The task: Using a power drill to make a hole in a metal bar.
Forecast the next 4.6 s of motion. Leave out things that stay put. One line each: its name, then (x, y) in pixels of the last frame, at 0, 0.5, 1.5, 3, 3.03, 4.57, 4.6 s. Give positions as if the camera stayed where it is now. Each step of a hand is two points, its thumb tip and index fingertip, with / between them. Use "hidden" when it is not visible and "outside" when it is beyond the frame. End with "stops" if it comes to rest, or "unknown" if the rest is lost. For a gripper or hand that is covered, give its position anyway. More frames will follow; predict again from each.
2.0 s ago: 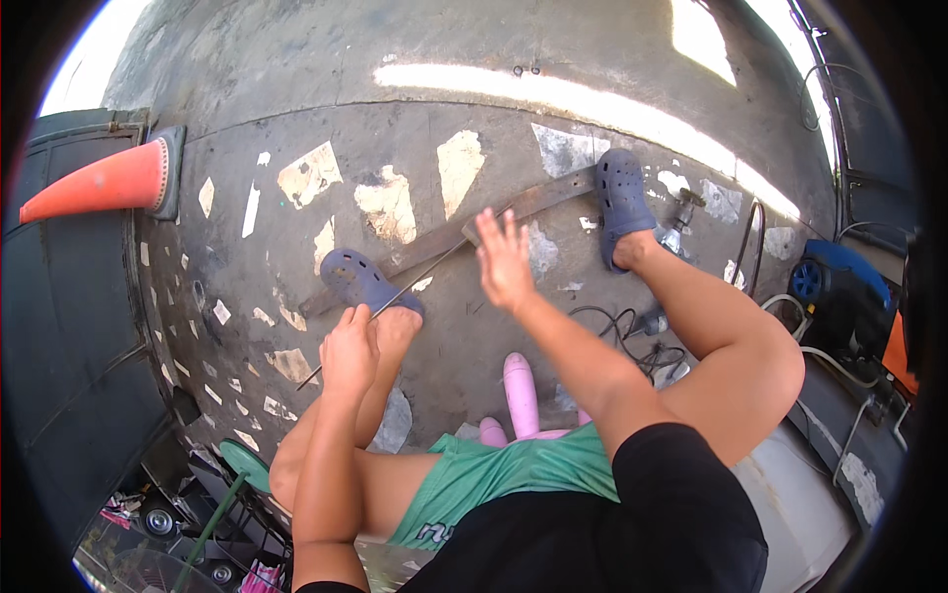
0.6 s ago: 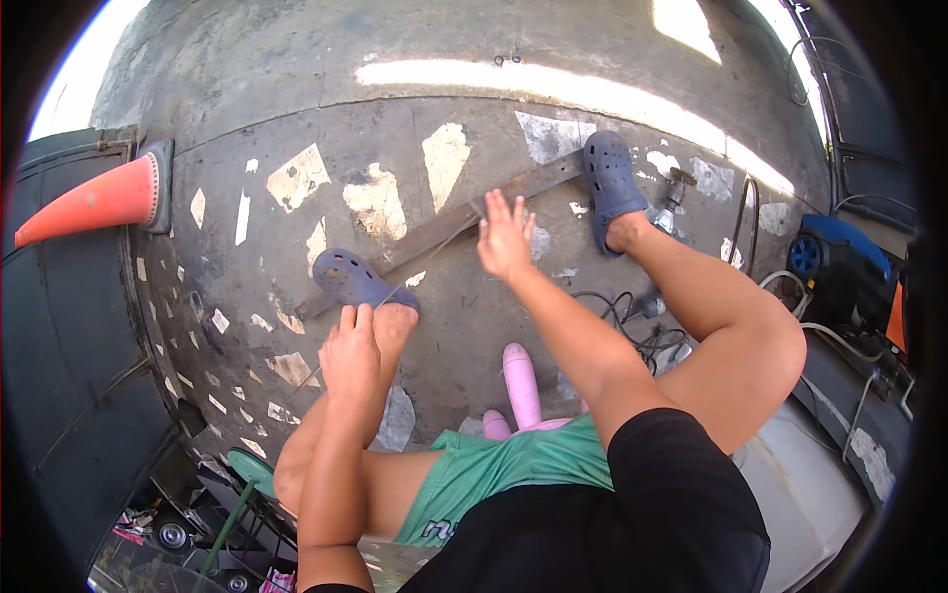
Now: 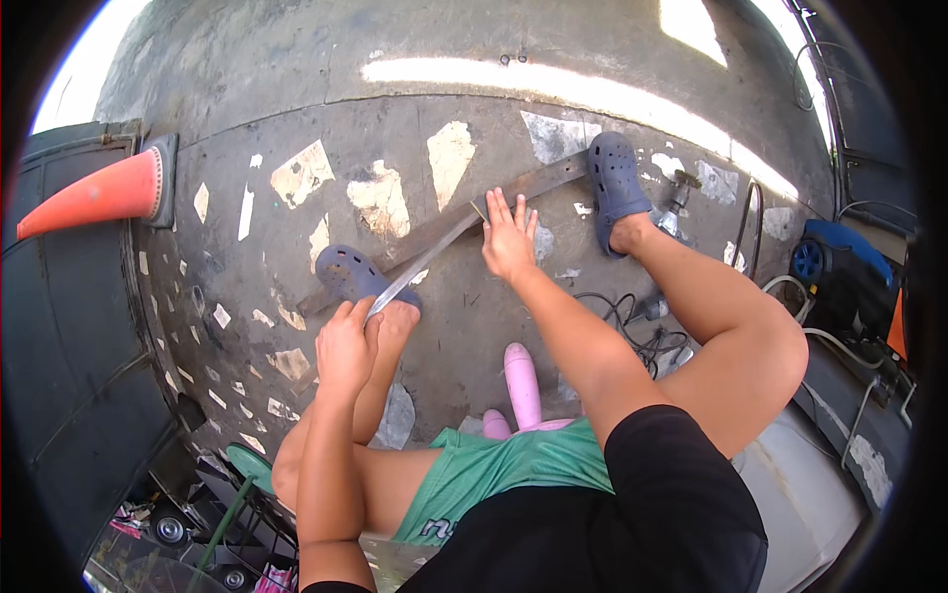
thin grey metal strip: (393, 289) (392, 292) (395, 290) (423, 202) (427, 198) (425, 53) (419, 49)
dark piece of sandpaper: (480, 211) (446, 233) (446, 226) (725, 135) (747, 151) hidden hidden
left hand: (375, 316)/(370, 302) (376, 315)/(373, 304) (379, 314)/(372, 320) (406, 281)/(392, 269) (412, 278)/(398, 265) (476, 273)/(438, 196) (443, 271)/(394, 186)
right hand: (480, 234)/(487, 199) (470, 240)/(466, 204) (463, 249)/(458, 211) (727, 165)/(722, 150) (754, 171)/(751, 157) (566, 338)/(550, 351) (565, 323)/(549, 337)

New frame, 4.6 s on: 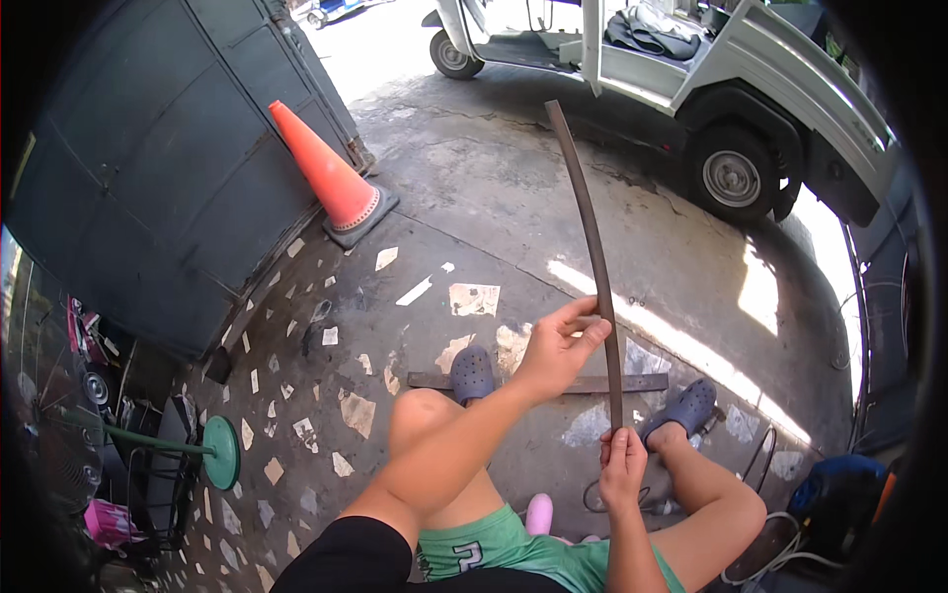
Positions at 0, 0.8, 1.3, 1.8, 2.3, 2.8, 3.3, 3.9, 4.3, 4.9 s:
thin grey metal strip: (597, 267) (568, 379) (608, 322) (590, 310) stops
rusty orange metal strip: hidden hidden hidden (426, 458) (423, 459) (323, 397) (541, 359) (549, 392) (540, 391) (551, 390)
cordless drill with wire brush: (693, 440) (693, 440) (693, 440) (693, 440) (693, 440) (693, 440) (693, 440) (693, 440) (684, 456) (722, 446)
left hand: (604, 331)/(596, 302) (498, 267)/(497, 259) (379, 278)/(390, 267) (420, 470)/(408, 464) (403, 477)/(402, 472) (298, 441)/(298, 437) (503, 354)/(508, 349) (514, 390)/(516, 387) (514, 388)/(518, 384) (536, 393)/(534, 386)
right hand: (616, 433)/(601, 444) (578, 443)/(575, 456) (690, 354)/(706, 338) (713, 370)/(716, 354) (727, 394)/(731, 374) (754, 407)/(762, 392) (746, 493)/(756, 486) (666, 432)/(681, 418) (677, 485)/(696, 459) (671, 418)/(682, 400)

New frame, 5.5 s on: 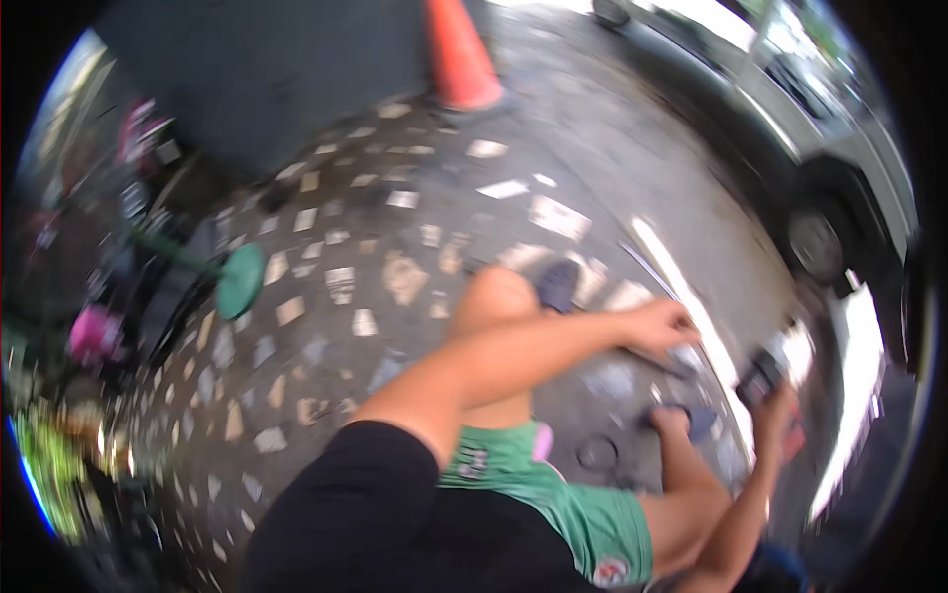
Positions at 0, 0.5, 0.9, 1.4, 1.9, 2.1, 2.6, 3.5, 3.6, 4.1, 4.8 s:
cordless drill with wire brush: (761, 380) (657, 392) (660, 383) (656, 375) (647, 372) (630, 374) (643, 381) (646, 377) (644, 375) (642, 372) (650, 375)
left hand: (695, 340)/(684, 334) (669, 393)/(650, 411) (672, 389)/(652, 399) (663, 388)/(642, 391) (657, 385)/(633, 390) (638, 389)/(613, 385) (641, 396)/(619, 384) (641, 390)/(622, 379) (640, 388)/(621, 377) (638, 386)/(619, 374) (646, 393)/(628, 378)
right hand: (730, 372)/(742, 349) (660, 432)/(669, 407) (661, 425)/(671, 404) (657, 415)/(668, 400) (641, 417)/(656, 398) (618, 418)/(634, 400) (618, 420)/(635, 402) (619, 410)/(634, 401) (618, 410)/(633, 400) (616, 409)/(631, 397) (623, 405)/(636, 402)

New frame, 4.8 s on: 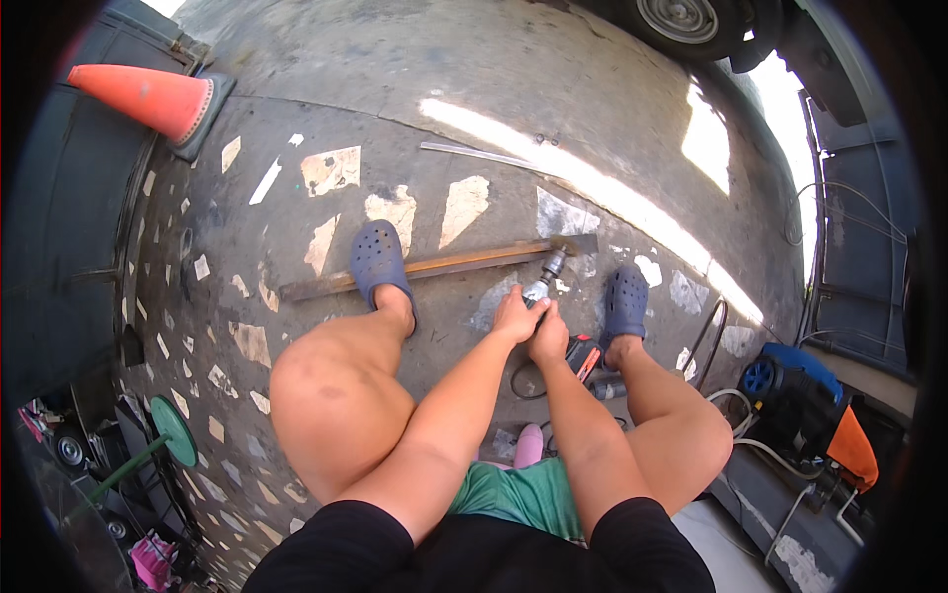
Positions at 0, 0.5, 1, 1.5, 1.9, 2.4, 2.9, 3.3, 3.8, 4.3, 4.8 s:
cordless drill with wire brush: (535, 298) (528, 297) (541, 309) (516, 298) (518, 304) (516, 295) (516, 297) (520, 300) (502, 302) (522, 296) (530, 310)
left hand: (547, 301)/(519, 288) (541, 298)/(512, 287) (551, 311)/(526, 295) (533, 300)/(498, 290) (532, 306)/(502, 295) (529, 297)/(500, 289) (528, 299)/(498, 292) (531, 303)/(503, 295) (515, 302)/(486, 297) (535, 296)/(504, 290) (547, 317)/(511, 310)
right hand: (531, 321)/(545, 308) (527, 328)/(542, 308) (529, 325)/(546, 317) (519, 317)/(530, 307) (518, 321)/(529, 312) (517, 320)/(529, 304) (519, 315)/(528, 305) (521, 316)/(531, 311) (510, 319)/(518, 311) (530, 310)/(537, 306) (526, 336)/(540, 322)

